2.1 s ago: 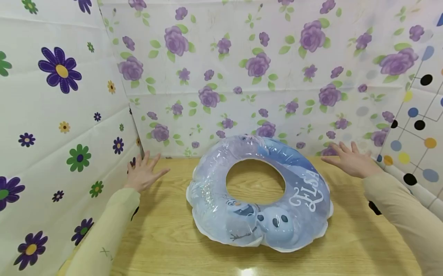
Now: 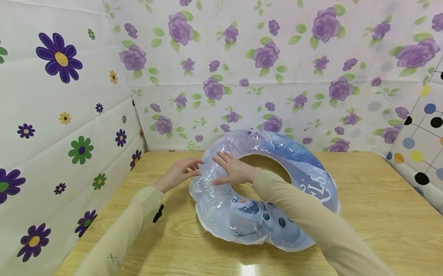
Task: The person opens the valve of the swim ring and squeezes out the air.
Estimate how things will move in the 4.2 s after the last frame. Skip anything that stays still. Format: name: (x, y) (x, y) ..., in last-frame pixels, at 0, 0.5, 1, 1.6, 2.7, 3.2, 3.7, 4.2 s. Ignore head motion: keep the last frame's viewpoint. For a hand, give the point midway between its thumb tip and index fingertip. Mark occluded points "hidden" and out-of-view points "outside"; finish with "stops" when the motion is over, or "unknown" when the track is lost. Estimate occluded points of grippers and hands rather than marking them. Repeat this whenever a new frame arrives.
left hand: (200, 168) (201, 172) (203, 172) (202, 170) (201, 168) (196, 165) (197, 162) (200, 154)

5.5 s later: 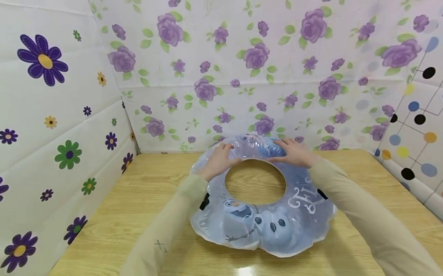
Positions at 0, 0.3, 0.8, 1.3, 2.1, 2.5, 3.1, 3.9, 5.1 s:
right hand: (268, 150) (278, 153) (281, 156) (280, 158) (280, 160) (280, 162) (280, 163) (279, 165) (277, 167)

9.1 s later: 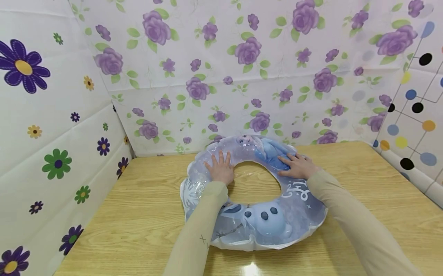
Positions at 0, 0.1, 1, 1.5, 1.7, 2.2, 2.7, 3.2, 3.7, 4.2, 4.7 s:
left hand: (228, 157) (228, 157) (227, 153) (220, 152) (220, 153) unknown

